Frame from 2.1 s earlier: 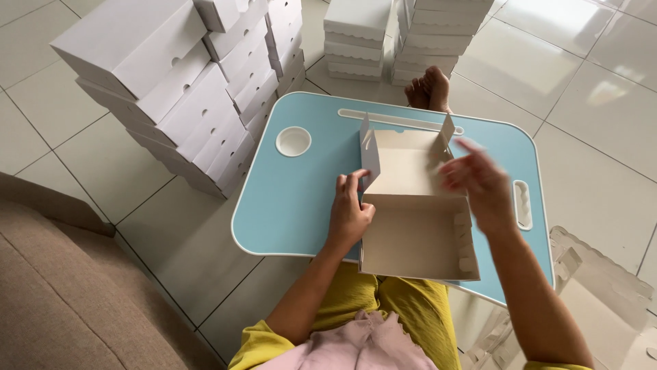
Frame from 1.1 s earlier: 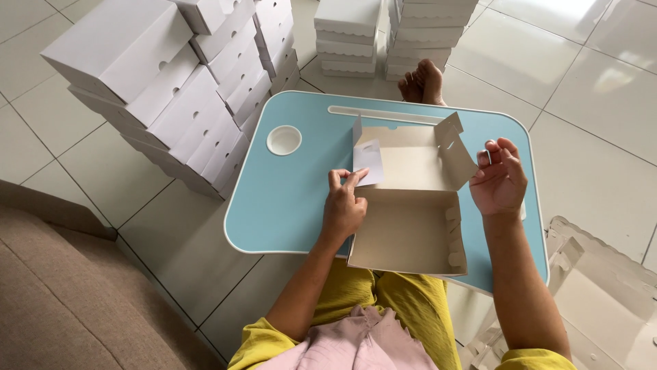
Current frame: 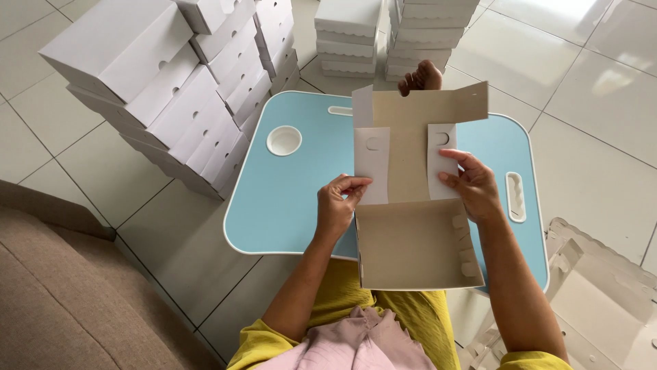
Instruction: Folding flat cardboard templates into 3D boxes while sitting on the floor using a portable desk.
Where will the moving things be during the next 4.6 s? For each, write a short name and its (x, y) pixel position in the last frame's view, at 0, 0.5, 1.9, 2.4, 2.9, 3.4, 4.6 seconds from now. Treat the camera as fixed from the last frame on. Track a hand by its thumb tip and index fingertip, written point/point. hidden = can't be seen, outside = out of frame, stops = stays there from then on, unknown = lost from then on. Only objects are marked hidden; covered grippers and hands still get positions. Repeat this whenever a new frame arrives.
white cardboard box with hinged lid: (413, 197) (424, 191) (390, 170) (390, 165) (392, 157) stops
left hand: (367, 188)/(373, 182) (368, 185)/(376, 184) (470, 182)/(490, 159) (439, 176)/(441, 175) (435, 167)/(438, 169) (447, 170)/(449, 176) (448, 172)/(446, 174)
right hand: (440, 176)/(443, 153) (456, 183)/(479, 128) (452, 192)/(468, 163) (450, 186)/(469, 162) (453, 184)/(453, 162) (461, 174)/(460, 169) (453, 175)/(461, 172)

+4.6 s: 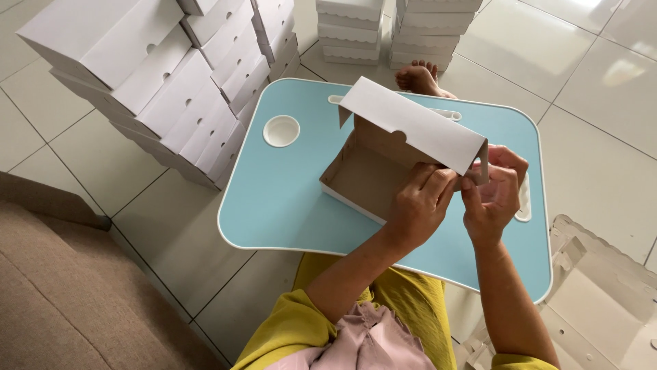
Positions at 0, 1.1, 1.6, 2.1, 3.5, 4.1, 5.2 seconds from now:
white cardboard box with hinged lid: (398, 151) (397, 151) (392, 155) (396, 154) (446, 165) (460, 176) (459, 177)
left hand: (457, 175)/(455, 177) (455, 176)/(456, 172) (448, 177)/(450, 178) (455, 180)/(459, 178) (409, 174)/(383, 113) (425, 184)/(412, 129) (407, 190)/(410, 181)
right hand: (462, 176)/(470, 173) (466, 182)/(471, 174) (467, 180)/(468, 171) (461, 179)/(465, 169) (516, 155)/(523, 155) (422, 201)/(441, 172) (435, 188)/(437, 196)

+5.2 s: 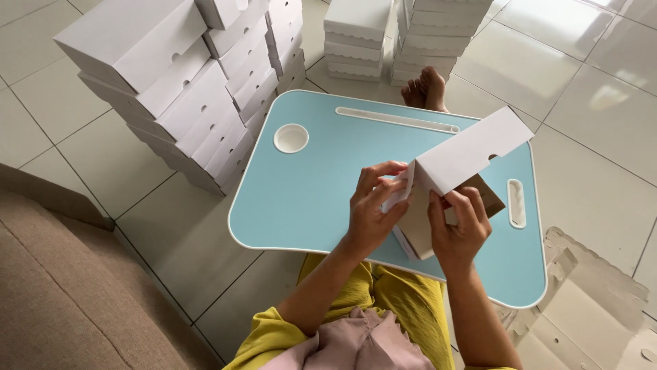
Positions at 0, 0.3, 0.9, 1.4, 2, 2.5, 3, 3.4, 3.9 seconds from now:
white cardboard box with hinged lid: (460, 180) (463, 182) (471, 188) (470, 194) (471, 190) (465, 157) (462, 138) (463, 138) (452, 152)
left hand: (411, 191)/(416, 182) (412, 195)/(415, 191) (419, 198)/(417, 192) (418, 197)/(417, 191) (414, 186)/(412, 180) (407, 139)/(407, 136) (401, 133)/(402, 133) (407, 135)/(393, 130) (412, 159)/(388, 153)
right hand: (437, 190)/(439, 197) (438, 193)/(440, 200) (436, 195)/(439, 203) (437, 203)/(430, 206) (432, 194)/(435, 190) (427, 136)/(419, 143) (419, 131)/(411, 137) (411, 140)/(414, 137) (407, 162)/(404, 148)

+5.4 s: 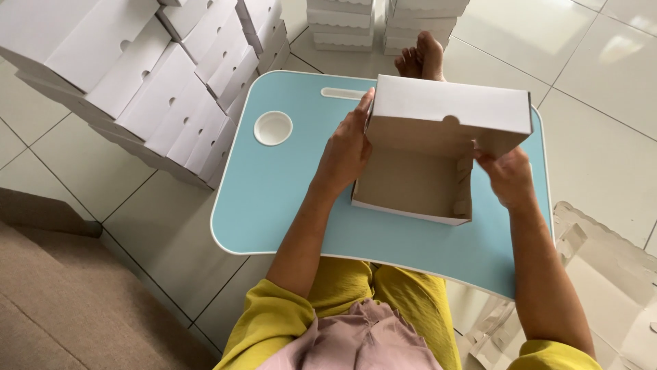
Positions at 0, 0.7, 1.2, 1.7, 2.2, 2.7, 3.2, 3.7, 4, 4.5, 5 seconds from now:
white cardboard box with hinged lid: (431, 149) (431, 166) (426, 175) (418, 178) (429, 199) (421, 198) (427, 193) (426, 194) (422, 190) (417, 195) (417, 189)
left hand: (366, 138)/(370, 93) (362, 135)/(381, 113) (339, 146)/(373, 118) (350, 130)/(360, 105) (422, 241)/(427, 194) (397, 235)/(394, 188) (369, 237)/(353, 194) (364, 235)/(356, 195) (357, 236)/(366, 198) (402, 222)/(403, 193) (375, 208)/(362, 174)
right hand: (478, 154)/(479, 147) (484, 158)/(479, 140) (461, 184)/(468, 130) (506, 143)/(516, 117) (461, 192)/(466, 153) (456, 208)/(462, 175) (380, 229)/(358, 213) (384, 229)/(361, 211) (381, 233)/(362, 209) (439, 215)/(457, 186) (455, 221)/(467, 191)

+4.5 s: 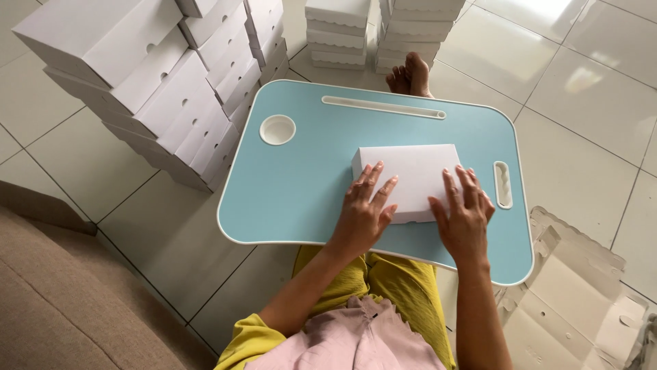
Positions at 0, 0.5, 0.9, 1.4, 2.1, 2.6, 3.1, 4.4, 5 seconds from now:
white cardboard box with hinged lid: (409, 182) (409, 177) (397, 172) (362, 172) outside (129, 202) (138, 194) (160, 143) (221, 125)
left hand: (396, 204)/(397, 178) (371, 194)/(359, 164) (364, 200)/(345, 162) (320, 200)/(309, 169) (67, 246)/(12, 265) (151, 241)/(136, 245) (154, 230)/(146, 236) (179, 190)/(185, 201) (135, 188)/(112, 189)
right hand: (429, 197)/(445, 171) (443, 204)/(454, 177) (435, 214)/(453, 181) (421, 229)/(432, 192) (404, 222)/(403, 200) (406, 219)/(404, 198) (421, 223)/(418, 204) (415, 226)/(412, 203) (354, 184)/(345, 168)

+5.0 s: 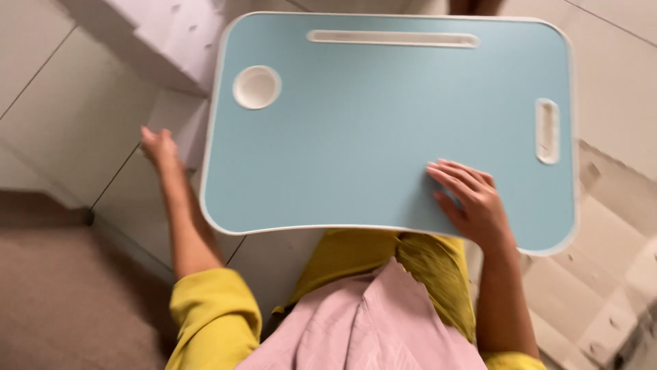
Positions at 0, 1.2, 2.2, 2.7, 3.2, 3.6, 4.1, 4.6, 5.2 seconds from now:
flat cardboard box template: (595, 262) (487, 45) (555, 82) (533, 172) (552, 163) (538, 169) (535, 173) (524, 169) (530, 175)
left hand: (165, 127)/(141, 123) (398, 46)/outside (420, 94)/(414, 51) (411, 198)/(413, 156) (445, 242)/(473, 213) (439, 232)/(448, 227) (418, 222)/(427, 208) (439, 242)/(478, 227) (441, 259)/(462, 210)
right hand: (433, 192)/(427, 170) (404, 111)/(436, 79) (518, 117)/(510, 140) (424, 266)/(428, 218) (495, 294)/(513, 250) (528, 290)/(529, 269) (545, 289)/(539, 279) (529, 261)/(537, 244) (504, 276)/(538, 248)

